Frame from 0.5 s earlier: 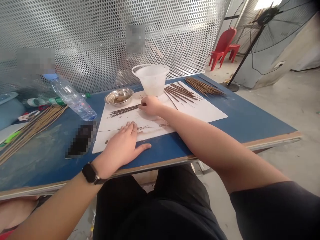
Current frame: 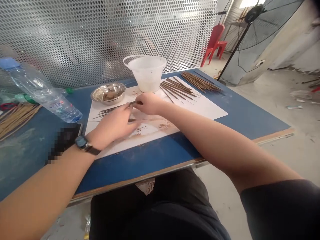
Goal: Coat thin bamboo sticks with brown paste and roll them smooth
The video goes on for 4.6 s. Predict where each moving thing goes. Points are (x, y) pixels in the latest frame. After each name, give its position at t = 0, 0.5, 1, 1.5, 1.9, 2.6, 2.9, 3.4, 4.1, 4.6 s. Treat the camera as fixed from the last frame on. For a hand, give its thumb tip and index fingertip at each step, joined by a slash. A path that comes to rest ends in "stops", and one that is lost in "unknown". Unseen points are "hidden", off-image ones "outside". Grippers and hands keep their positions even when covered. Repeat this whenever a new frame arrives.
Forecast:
thin bamboo stick: hidden (133, 122) (141, 120) (144, 119) (140, 122) (141, 124) (142, 127) (144, 120) (144, 121) (143, 124)
small roll of brown paste: (133, 120) (133, 120) (142, 120) hidden hidden hidden hidden hidden hidden hidden
left hand: (140, 120)/(135, 107) (121, 125)/(123, 127) (121, 126)/(119, 132) (125, 128)/(118, 130) (121, 122)/(115, 126) (120, 123)/(115, 126) (120, 122)/(117, 125) (124, 124)/(121, 127) (128, 128)/(129, 130) (127, 130)/(127, 130)
right hand: (134, 105)/(138, 110) (149, 117)/(148, 120) (153, 115)/(157, 117) (118, 138)/(127, 116) (119, 138)/(130, 117) (122, 143)/(134, 119) (124, 149)/(135, 124) (123, 131)/(133, 112) (124, 136)/(133, 115) (125, 140)/(134, 119)

